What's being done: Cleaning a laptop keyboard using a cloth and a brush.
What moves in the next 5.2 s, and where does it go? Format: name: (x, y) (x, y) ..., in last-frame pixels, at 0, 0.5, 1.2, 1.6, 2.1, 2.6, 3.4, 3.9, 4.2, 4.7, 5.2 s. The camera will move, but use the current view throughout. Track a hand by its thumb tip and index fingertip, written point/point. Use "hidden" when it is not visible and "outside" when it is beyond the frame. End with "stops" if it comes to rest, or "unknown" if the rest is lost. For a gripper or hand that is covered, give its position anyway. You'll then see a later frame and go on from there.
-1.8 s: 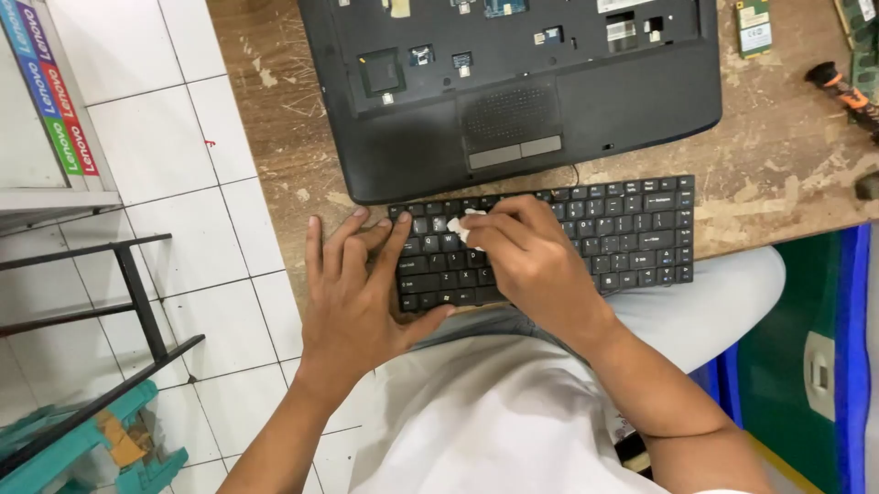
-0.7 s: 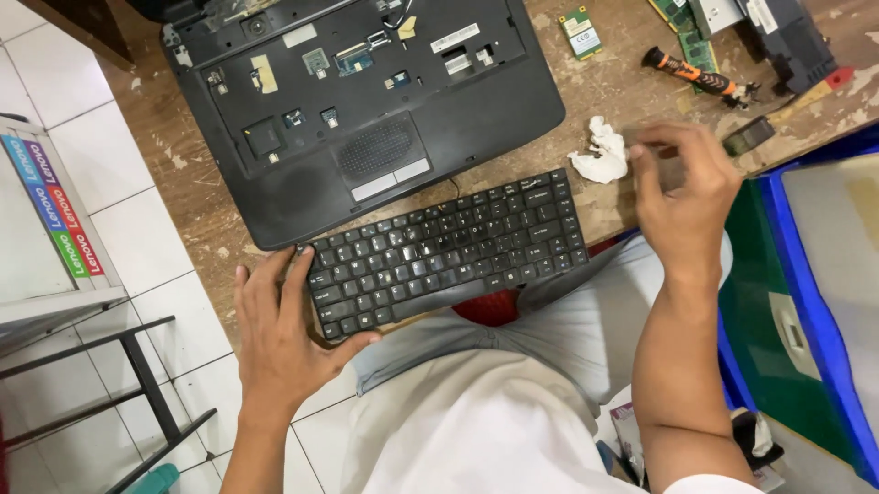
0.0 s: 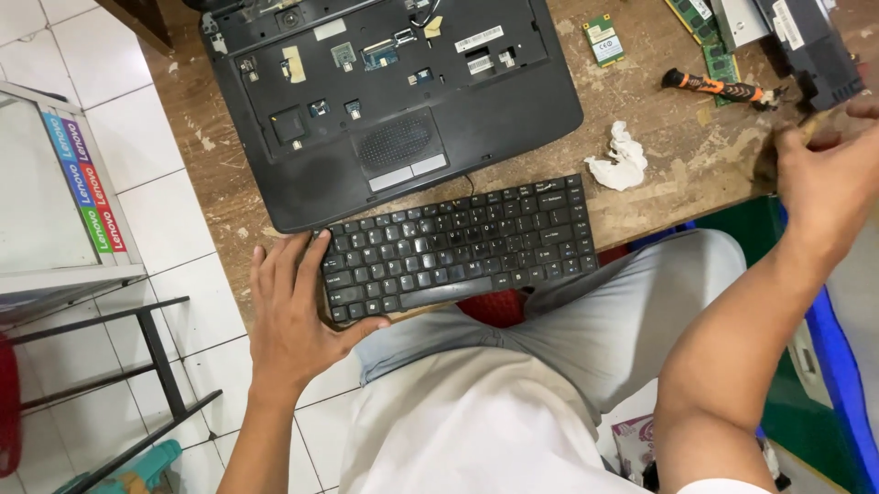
wooden brush with red-tipped handle: (816, 126) (814, 141) (807, 176) (777, 180) (611, 170) (585, 185) (581, 188) (566, 192) (563, 199) (562, 196) (555, 206)
right hand: (796, 130)/(816, 163) (815, 142)/(823, 135) (822, 175)/(789, 146) (793, 166)/(794, 161) (585, 163)/(591, 165) (555, 179)/(558, 175) (556, 187)/(556, 181) (541, 186)/(537, 181) (542, 199)/(535, 196) (537, 191)/(537, 185) (533, 200)/(527, 198)

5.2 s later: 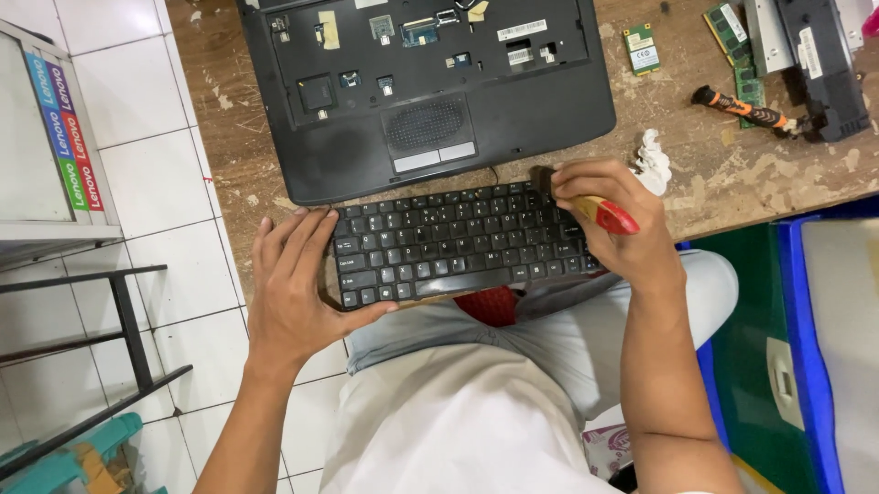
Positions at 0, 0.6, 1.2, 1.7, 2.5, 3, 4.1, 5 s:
wooden brush with red-tipped handle: (588, 206) (628, 200) (658, 196) (609, 199) (608, 208) (611, 203) (658, 196) (699, 195)
left hand: (398, 307)/(333, 219) (469, 299)/(423, 231) (548, 251)/(532, 192) (551, 251)/(530, 178) (550, 252)/(527, 180) (550, 253)/(527, 181) (553, 260)/(528, 186) (518, 288)/(540, 186)
right hand: (564, 198)/(559, 195) (603, 197)/(611, 189) (614, 181)/(639, 185) (563, 181)/(570, 184) (564, 185)/(576, 196) (567, 183)/(578, 189) (631, 167)/(636, 176) (662, 166)/(668, 175)

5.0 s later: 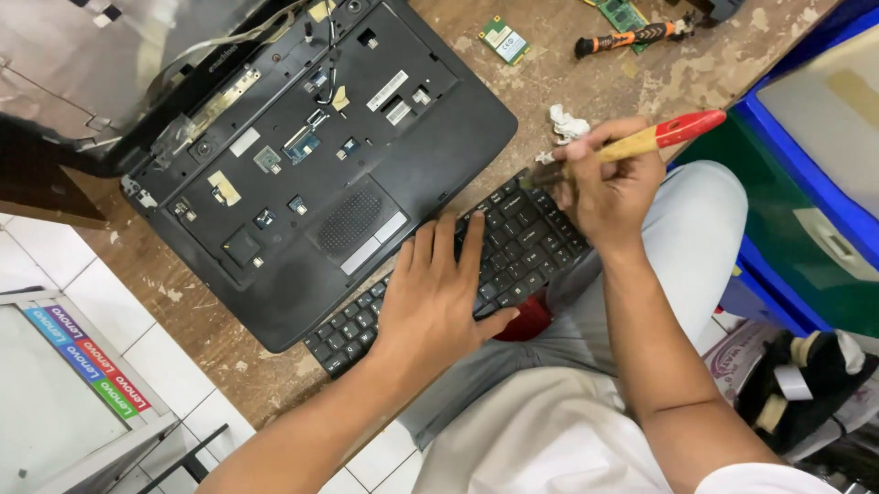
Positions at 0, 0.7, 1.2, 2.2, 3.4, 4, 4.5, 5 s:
black laptop keyboard: (448, 284) (442, 285) (434, 290) (431, 291) (426, 286) stops
wooden brush with red-tipped handle: (626, 145) (581, 184) (591, 159) (588, 156) (610, 201) (592, 196) (557, 212) (584, 164)
left hand: (515, 315)/(478, 216) (508, 317)/(472, 218) (506, 316)/(470, 221) (502, 311)/(478, 221) (515, 293)/(491, 217) stops
right hand: (576, 140)/(589, 140) (531, 164)/(545, 178) (552, 156)/(549, 157) (549, 158)/(533, 166) (534, 203)/(567, 206) (528, 179)/(571, 201) (495, 207)/(544, 226) (526, 163)/(568, 189)

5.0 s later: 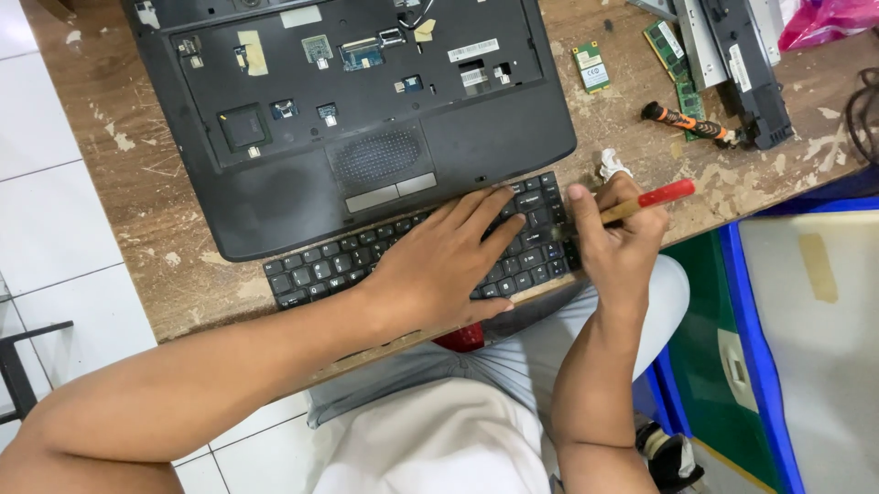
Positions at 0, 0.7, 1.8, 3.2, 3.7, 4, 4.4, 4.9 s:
wooden brush with red-tipped handle: (622, 211) (616, 213) (585, 202) (673, 284) (623, 235) (602, 187) (614, 233) (633, 272)
right hand: (571, 186)/(594, 228) (562, 176)/(583, 222) (549, 172)/(565, 221) (700, 272)/(650, 293) (627, 194)/(589, 238) (602, 141)/(555, 191) (618, 189)/(567, 239) (638, 233)/(601, 281)

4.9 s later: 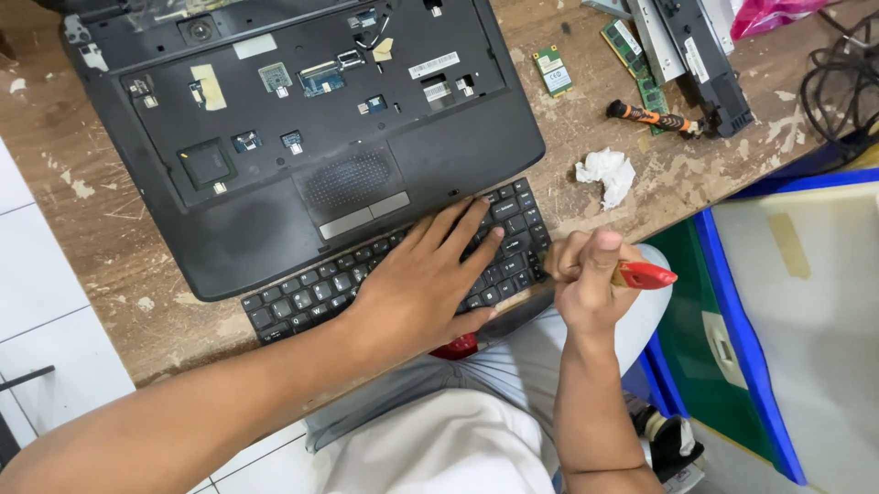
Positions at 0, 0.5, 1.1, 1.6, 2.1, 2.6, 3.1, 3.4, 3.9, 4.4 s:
wooden brush with red-tipped handle: (613, 273) (591, 197) (608, 228) (622, 276) (632, 281) (648, 283) (609, 224) (584, 189) (642, 189) (596, 197)
right hand: (614, 235)/(583, 283) (591, 155)/(551, 208) (605, 187)/(570, 234) (626, 239)/(596, 286) (636, 243)/(605, 290) (659, 245)/(616, 286) (609, 187)/(571, 232) (582, 143)/(542, 199) (687, 157)/(627, 181) (612, 162)/(575, 182)

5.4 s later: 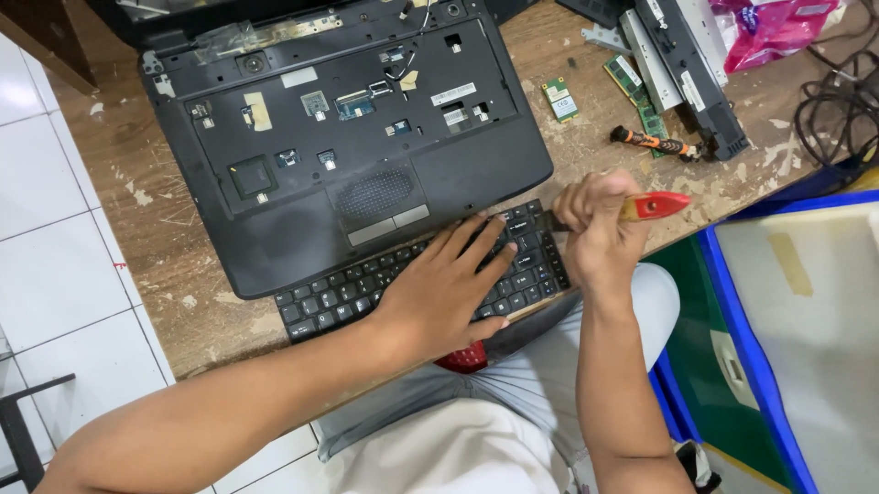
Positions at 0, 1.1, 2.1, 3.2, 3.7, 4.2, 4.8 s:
wooden brush with red-tipped handle: (619, 211) (578, 202) (610, 187) (612, 220) (606, 215) (604, 247) (629, 224)
right hand: (625, 182)/(590, 211) (567, 195)/(550, 201) (594, 170)/(598, 183) (592, 203)/(594, 216) (587, 197)/(589, 211) (585, 225)/(585, 242) (611, 206)/(615, 221)

